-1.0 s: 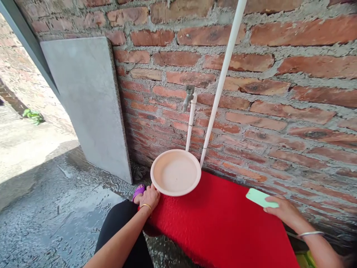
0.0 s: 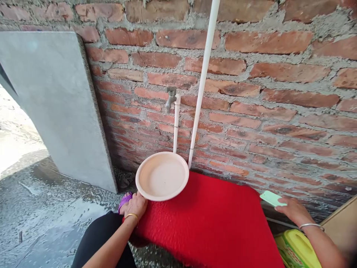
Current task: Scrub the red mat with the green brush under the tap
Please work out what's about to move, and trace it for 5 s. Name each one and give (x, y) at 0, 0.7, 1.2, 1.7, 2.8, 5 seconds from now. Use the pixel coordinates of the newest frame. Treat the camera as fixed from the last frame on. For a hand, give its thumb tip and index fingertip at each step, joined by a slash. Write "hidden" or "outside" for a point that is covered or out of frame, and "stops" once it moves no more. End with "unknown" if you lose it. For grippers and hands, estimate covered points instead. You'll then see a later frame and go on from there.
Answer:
light green scrub brush: (273, 199) (223, 200) (194, 182) (264, 200) (266, 211) (244, 222)
right hand: (273, 203)/(273, 201) (230, 210)/(227, 205) (201, 191)/(192, 183) (271, 208)/(261, 201) (275, 219)/(263, 210) (248, 239)/(239, 224)

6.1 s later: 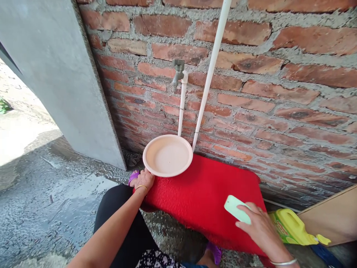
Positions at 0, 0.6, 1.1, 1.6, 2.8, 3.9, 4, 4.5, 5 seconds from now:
light green scrub brush: (239, 209) (233, 219) (228, 205) (213, 192) (272, 223) (294, 259) (277, 245) (200, 198) (293, 242)
right hand: (241, 224)/(234, 210) (239, 235)/(229, 219) (231, 216)/(224, 204) (216, 204)/(209, 192) (281, 239)/(269, 224) outside/(284, 256) (278, 258)/(271, 243) (202, 211)/(197, 199) (294, 251)/(289, 241)

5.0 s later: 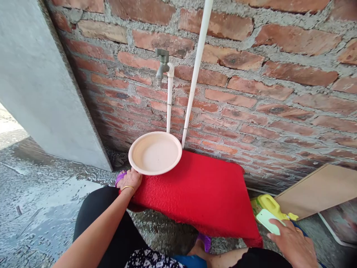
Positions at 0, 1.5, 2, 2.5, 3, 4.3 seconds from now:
light green scrub brush: (271, 223) (236, 237) (166, 222) (216, 233) (222, 227) (197, 186)
right hand: (271, 230)/(268, 222) (228, 246)/(226, 235) (170, 229)/(167, 224) (225, 242)/(213, 236) (219, 232)/(212, 222) (198, 194)/(194, 188)

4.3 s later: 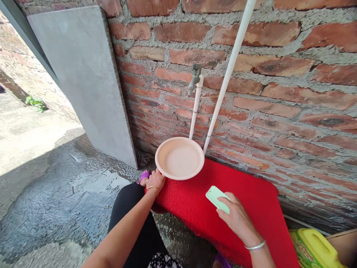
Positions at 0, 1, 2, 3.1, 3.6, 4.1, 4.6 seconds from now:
light green scrub brush: (219, 199) (281, 224) hidden hidden (186, 223) (247, 254) (262, 227)
right hand: (221, 209)/(216, 201) (274, 231)/(268, 221) unknown

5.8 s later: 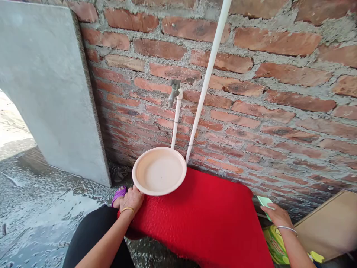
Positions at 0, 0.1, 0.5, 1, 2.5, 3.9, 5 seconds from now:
light green scrub brush: (258, 201) (259, 199) (194, 183) (226, 189) (258, 208) (277, 225) (268, 230)

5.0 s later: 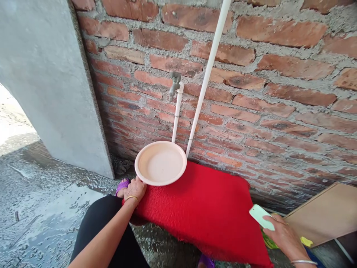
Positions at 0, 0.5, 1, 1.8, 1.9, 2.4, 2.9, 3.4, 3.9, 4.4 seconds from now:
light green scrub brush: (263, 218) hidden hidden (263, 222) (274, 226) (210, 212) (252, 230) (247, 235) (235, 243) (234, 250)

